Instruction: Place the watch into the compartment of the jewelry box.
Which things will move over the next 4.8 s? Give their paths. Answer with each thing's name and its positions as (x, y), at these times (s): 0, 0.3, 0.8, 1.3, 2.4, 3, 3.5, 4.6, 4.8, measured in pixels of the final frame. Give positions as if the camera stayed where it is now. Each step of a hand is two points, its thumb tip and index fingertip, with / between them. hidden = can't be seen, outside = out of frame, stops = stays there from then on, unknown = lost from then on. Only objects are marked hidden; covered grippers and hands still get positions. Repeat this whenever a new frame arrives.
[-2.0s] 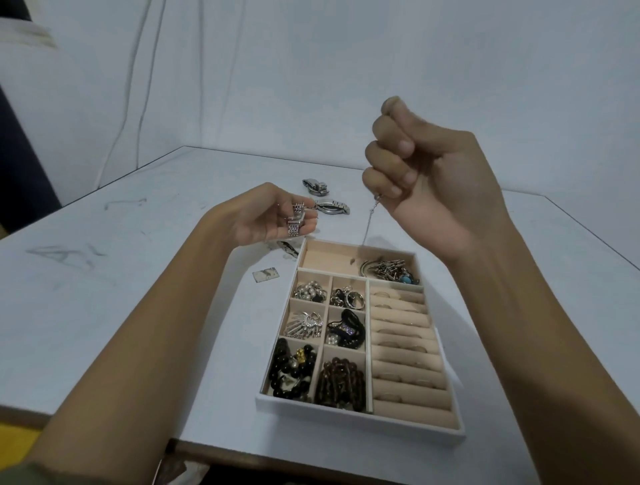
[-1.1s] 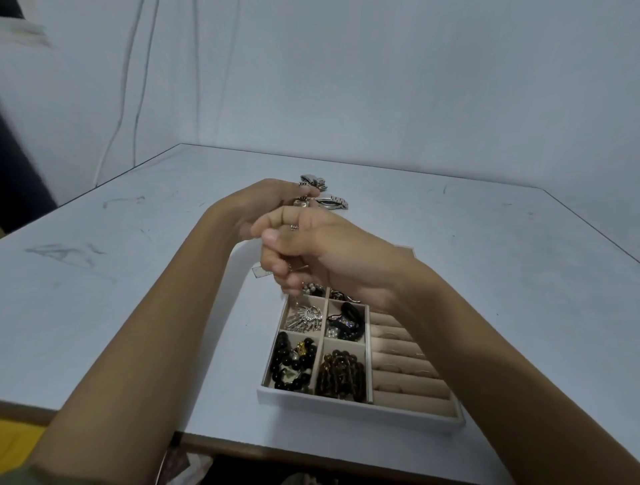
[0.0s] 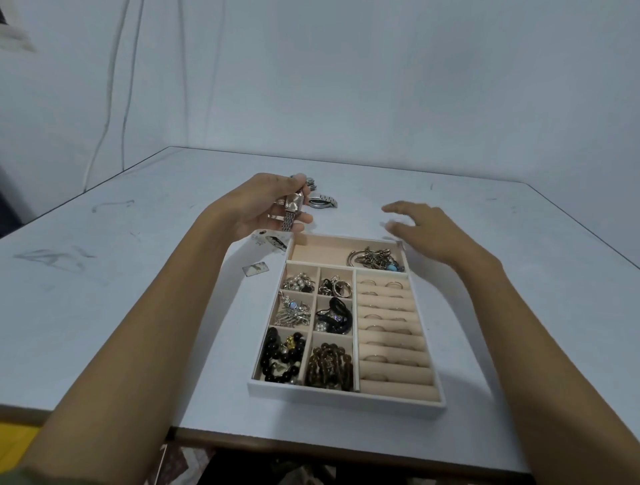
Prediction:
silver watch with rectangular face: (293, 204) (301, 208) (306, 232) (305, 247) (298, 257) (301, 250) stops
silver watch with round white dial: (322, 202) (322, 202) (322, 202) (322, 202) (322, 202) (322, 202) (322, 202) (304, 191) (302, 184)
left hand: (308, 177)/(312, 197) (319, 179)/(325, 201) (324, 210)/(322, 216) (323, 232)/(321, 233) (312, 254)/(310, 242) (299, 221)/(295, 226) (269, 219)/(268, 216) (305, 196)/(300, 172) (296, 183)/(295, 183)
right hand: (388, 223)/(380, 211) (394, 229)/(386, 220) (393, 232)/(385, 222) (393, 233)/(386, 222) (392, 234)/(385, 223) (393, 233)/(386, 222) (396, 227)/(385, 224) (314, 184)/(322, 198) (308, 169)/(316, 188)

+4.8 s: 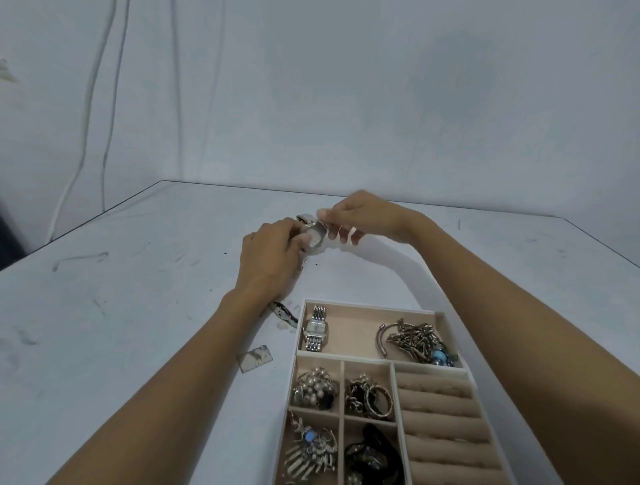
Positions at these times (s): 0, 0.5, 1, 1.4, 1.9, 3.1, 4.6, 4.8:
silver watch with round white dial: (313, 234) (269, 210) (265, 210) (273, 218) (380, 309) (381, 375) (363, 368) (362, 366)
silver watch with round dark dial: (310, 226) (303, 218) (351, 213) (390, 253) (389, 300) (389, 308) (371, 330) (374, 330)
left hand: (304, 229)/(303, 228) (263, 209)/(264, 213) (263, 211)/(264, 215) (270, 217)/(272, 222) (350, 276)/(350, 278) (356, 321)/(350, 305) (341, 317)/(340, 308) (341, 317)/(340, 309)
right hand: (319, 213)/(328, 235) (300, 234)/(307, 218) (348, 208)/(339, 210) (385, 239)/(375, 244) (381, 289)/(383, 278) (386, 292)/(390, 277) (377, 332)/(379, 304) (383, 340)/(379, 310)

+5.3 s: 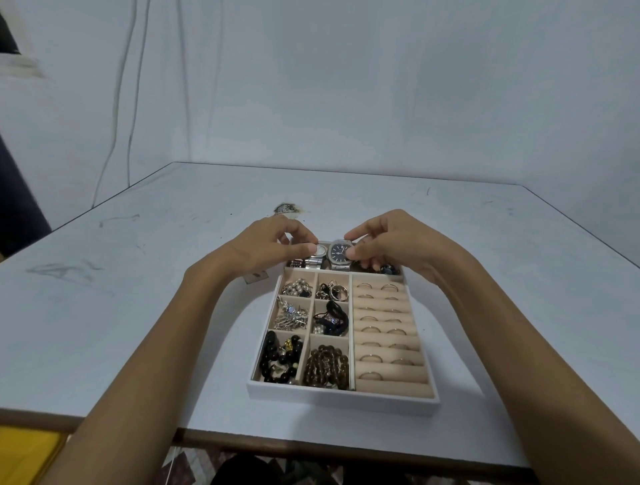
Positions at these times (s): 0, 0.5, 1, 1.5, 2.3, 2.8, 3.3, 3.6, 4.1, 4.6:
silver watch with round white dial: (318, 252) (319, 252) (318, 252) (319, 253) (318, 253) (318, 253) (318, 252) (317, 252) (317, 252) (332, 184)
silver watch with round dark dial: (340, 253) (339, 252) (340, 252) (342, 252) (338, 253) (338, 254) (337, 252) (337, 252) (341, 251) (353, 185)
left hand: (317, 245)/(318, 243) (317, 245)/(319, 244) (316, 245)/(318, 244) (317, 245)/(320, 244) (318, 246)/(318, 244) (317, 248)/(316, 245) (316, 248)/(315, 245) (316, 249)/(315, 246) (321, 248)/(318, 230) (285, 268)/(272, 239)
right hand: (349, 256)/(347, 245) (330, 258)/(338, 243) (332, 262)/(338, 244) (332, 262)/(331, 255) (328, 264)/(330, 257) (327, 259)/(327, 253) (327, 257)/(327, 250) (327, 259)/(327, 242) (330, 258)/(329, 236) (401, 265)/(408, 247)

